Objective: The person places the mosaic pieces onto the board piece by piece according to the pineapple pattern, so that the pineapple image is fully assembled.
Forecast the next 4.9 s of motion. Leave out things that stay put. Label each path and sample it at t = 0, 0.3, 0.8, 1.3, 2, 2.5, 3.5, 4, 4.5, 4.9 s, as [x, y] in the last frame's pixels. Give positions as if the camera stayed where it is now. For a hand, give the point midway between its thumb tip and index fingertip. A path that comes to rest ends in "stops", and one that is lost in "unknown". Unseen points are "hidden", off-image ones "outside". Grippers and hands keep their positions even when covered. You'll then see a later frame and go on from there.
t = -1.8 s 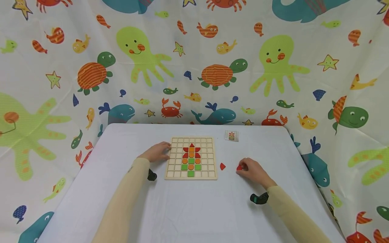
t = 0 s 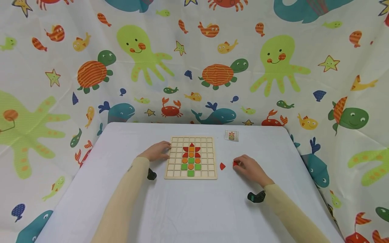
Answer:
red quarter-circle mosaic piece: [236, 163] [227, 163] [207, 166] [199, 171] stops
right hand: [231, 166] [222, 164] [201, 168] [193, 175] stops

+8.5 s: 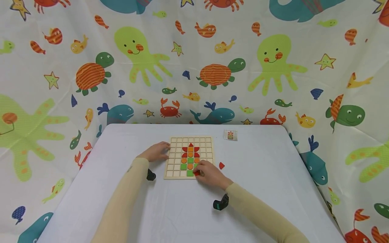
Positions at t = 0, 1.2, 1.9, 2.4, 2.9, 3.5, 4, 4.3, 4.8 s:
red quarter-circle mosaic piece: [221, 165] [221, 165] [221, 165] [221, 165] [221, 165] [221, 163] [211, 160] [195, 168] [184, 175]
right hand: [191, 176] [191, 175] [191, 174] [199, 162] [219, 164] [216, 165] [207, 162] [191, 171] [181, 177]

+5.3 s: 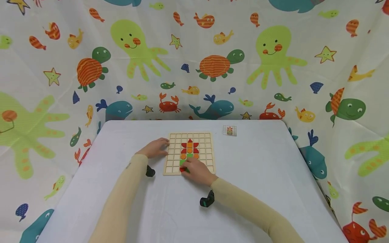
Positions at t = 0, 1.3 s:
red quarter-circle mosaic piece: [182, 169] [189, 163]
right hand: [178, 172] [185, 165]

